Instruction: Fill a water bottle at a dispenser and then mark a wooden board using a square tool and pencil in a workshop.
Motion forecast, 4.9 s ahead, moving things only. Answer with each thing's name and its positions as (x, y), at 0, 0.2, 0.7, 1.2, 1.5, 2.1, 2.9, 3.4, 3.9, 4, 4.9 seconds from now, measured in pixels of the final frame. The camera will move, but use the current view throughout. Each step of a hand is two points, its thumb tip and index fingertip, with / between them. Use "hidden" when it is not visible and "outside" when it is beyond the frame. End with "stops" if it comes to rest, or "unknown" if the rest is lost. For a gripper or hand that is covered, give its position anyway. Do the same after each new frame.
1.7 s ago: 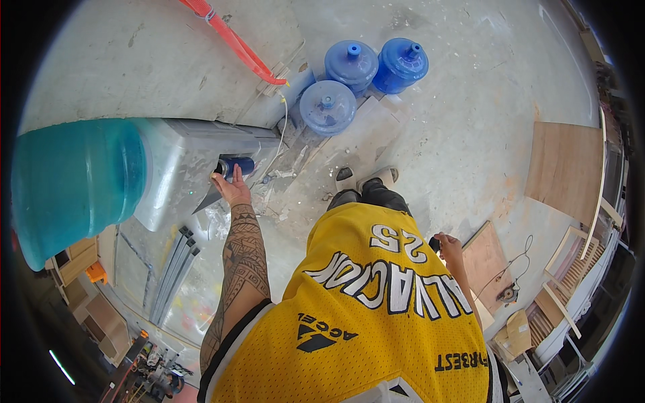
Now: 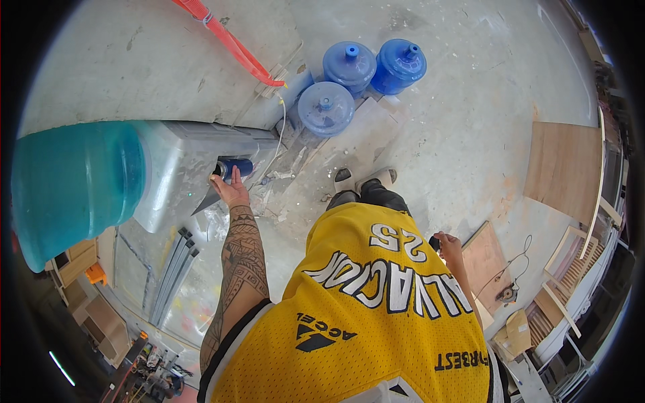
dark blue metal water bottle: (235, 168) (235, 168) (235, 168) (235, 168) (235, 168) (235, 168) (235, 168) (236, 168) (234, 169) (235, 169) (242, 179)
black bottle lid with carry loop: (434, 243) (435, 243) (435, 243) (435, 244) (435, 244) (436, 243) (434, 240) (435, 240) (441, 239) (444, 240) (506, 188)
right hand: (440, 229)/(434, 235) (440, 229)/(434, 234) (440, 229)/(434, 235) (440, 231)/(435, 236) (441, 231)/(435, 236) (441, 229)/(435, 235) (439, 227)/(433, 233) (439, 227)/(433, 233) (447, 226)/(441, 232) (449, 226)/(443, 231) (517, 232)/(504, 212)

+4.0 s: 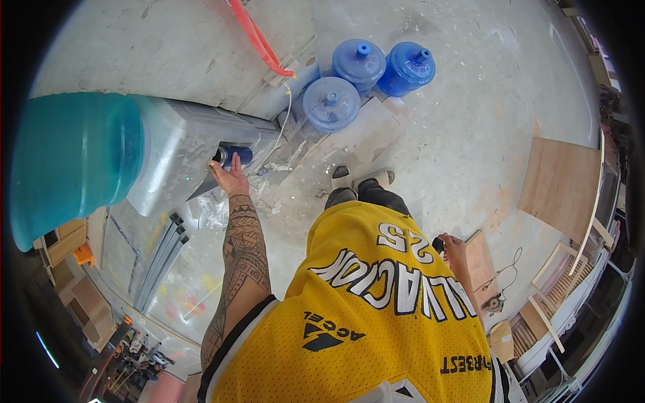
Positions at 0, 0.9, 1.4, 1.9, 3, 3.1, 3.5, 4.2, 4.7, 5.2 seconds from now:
dark blue metal water bottle: (235, 155) (241, 166) (388, 139) (543, 160) (609, 284) (609, 289) (608, 302) (624, 265) hidden hidden
black bottle lid with carry loop: (438, 245) (512, 198) (594, 292) (572, 292) hidden hidden hidden hidden hidden hidden
left hand: (212, 158)/(210, 157) (251, 154)/(231, 164) (404, 132)/(398, 106) (543, 157)/(554, 144) (607, 272)/(610, 296) (607, 281)/(610, 300) (611, 295)/(610, 305) unknown
right hand: (445, 231)/(439, 236) (519, 241)/(508, 221) (564, 349)/(569, 337) (567, 298)/(566, 289) (453, 210)/(447, 205) (463, 216)/(457, 211) (465, 216)/(460, 211) (482, 180)/(477, 173) (484, 184)/(479, 179) (486, 187)/(482, 181)

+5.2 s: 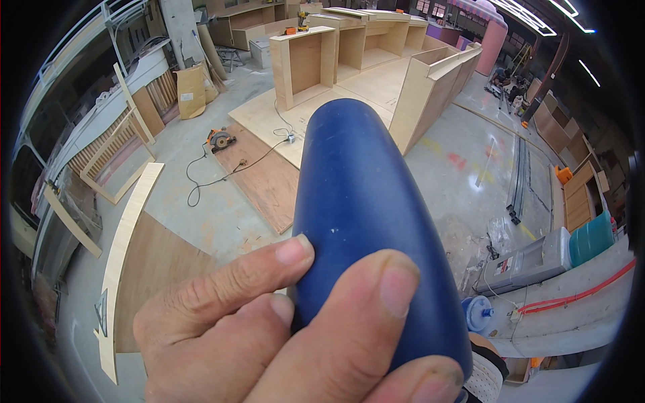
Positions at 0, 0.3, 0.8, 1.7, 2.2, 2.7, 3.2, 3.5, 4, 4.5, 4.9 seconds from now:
dark blue metal water bottle: (373, 232) (377, 228) (378, 236) (335, 266) (256, 351) (125, 272) (108, 176) (138, 220) (161, 318) (151, 393) outside
black bottle lid with carry loop: hidden hidden hidden hidden hidden hidden hidden hidden (279, 269) (211, 311) (144, 379)
left hand: (377, 318)/(438, 353) (354, 312)/(411, 358) (334, 318)/(404, 384) (197, 328)/(165, 355) outside (183, 386)/(117, 375) (126, 199)/(92, 170) (154, 234)/(125, 204) (174, 321)/(144, 310) (159, 390)/(137, 391) outside
right hand: (367, 288)/(370, 292) (367, 286)/(370, 289) (368, 288)/(370, 291) (364, 288)/(366, 291) (362, 295)/(364, 298) (346, 289)/(349, 292) (313, 271)/(318, 267) (303, 260)/(310, 247) (273, 262)/(278, 263) (205, 301)/(210, 304) (138, 364)/(141, 368)

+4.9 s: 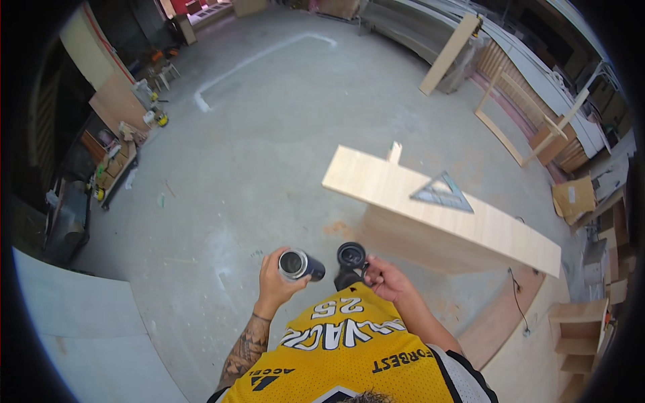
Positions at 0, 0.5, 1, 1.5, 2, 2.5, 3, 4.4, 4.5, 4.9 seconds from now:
dark blue metal water bottle: (302, 266) (230, 211) (221, 133) (257, 77) (292, 48) (321, 26) (357, 21) (413, 4) (418, 5) (429, 5)
black bottle lid with carry loop: (352, 256) (258, 131) (255, 90) (286, 55) (297, 37) (322, 20) (358, 15) (418, 3) (424, 3) (435, 3)
left hand: (307, 274)/(288, 247) (235, 216)/(215, 200) (224, 141)/(217, 122) (257, 82)/(253, 68) (295, 53)/(294, 40) (319, 28)/(333, 17) (353, 21)/(365, 12) (413, 2)/(429, 2) (418, 4)/(433, 3) (430, 6)/(442, 2)
right hand: (375, 252)/(371, 259) (276, 135)/(264, 135) (268, 91)/(254, 88) (296, 53)/(290, 53) (299, 40)/(301, 35) (322, 24)/(324, 19) (356, 18)/(360, 16) (416, 1)/(422, 4) (421, 2)/(428, 6) (431, 3)/(438, 7)

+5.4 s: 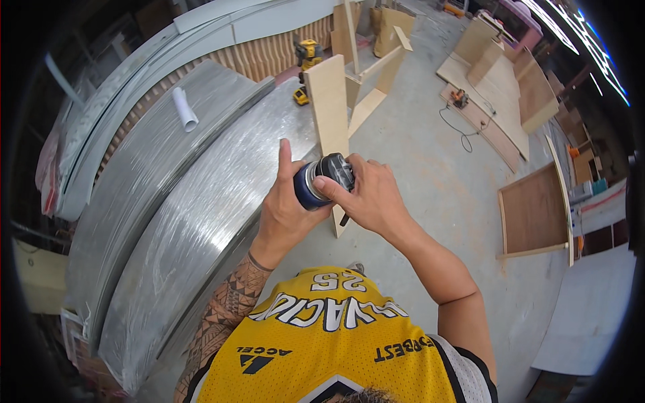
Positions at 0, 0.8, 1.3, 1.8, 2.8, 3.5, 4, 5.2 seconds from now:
dark blue metal water bottle: (315, 185) (305, 187) (257, 211) (293, 184) (286, 244) (279, 236) (218, 170) (571, 162)
black bottle lid with carry loop: (338, 173) (316, 179) (257, 200) (294, 169) (280, 221) (270, 205) (194, 151) (577, 156)
left hand: (332, 201)/(284, 140) (303, 210)/(260, 138) (299, 225)/(257, 151) (302, 211)/(285, 159) (295, 236)/(275, 171) (294, 235)/(253, 171) (224, 167)/(176, 141) (319, 223)/(293, 212)
right hand: (319, 193)/(347, 173) (279, 190)/(291, 164) (284, 224)/(265, 189) (287, 193)/(316, 165) (281, 240)/(281, 206) (273, 235)/(285, 195) (322, 244)/(325, 218) (573, 237)/(565, 236)

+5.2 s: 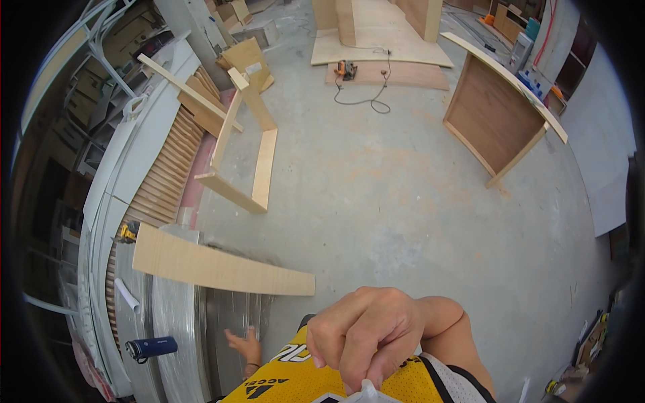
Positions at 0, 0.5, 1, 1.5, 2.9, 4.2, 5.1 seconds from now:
metal triangular speed square: (528, 98) (528, 98) (528, 98) (528, 98) (528, 98) (530, 101) (499, 58)
left hand: (248, 329)/(228, 331) (299, 272)/(291, 266) (325, 156)/(324, 154) (311, 144)/(309, 145) (401, 94)/(399, 100) (447, 113)/(445, 116) (445, 102)/(443, 107)
right hand: (377, 390)/(351, 388) (355, 144)/(315, 153) (351, 38)/(342, 45) (347, 38)/(348, 45) (455, 133)/(458, 141) (534, 126)/(531, 126) (504, 59)/(499, 61)

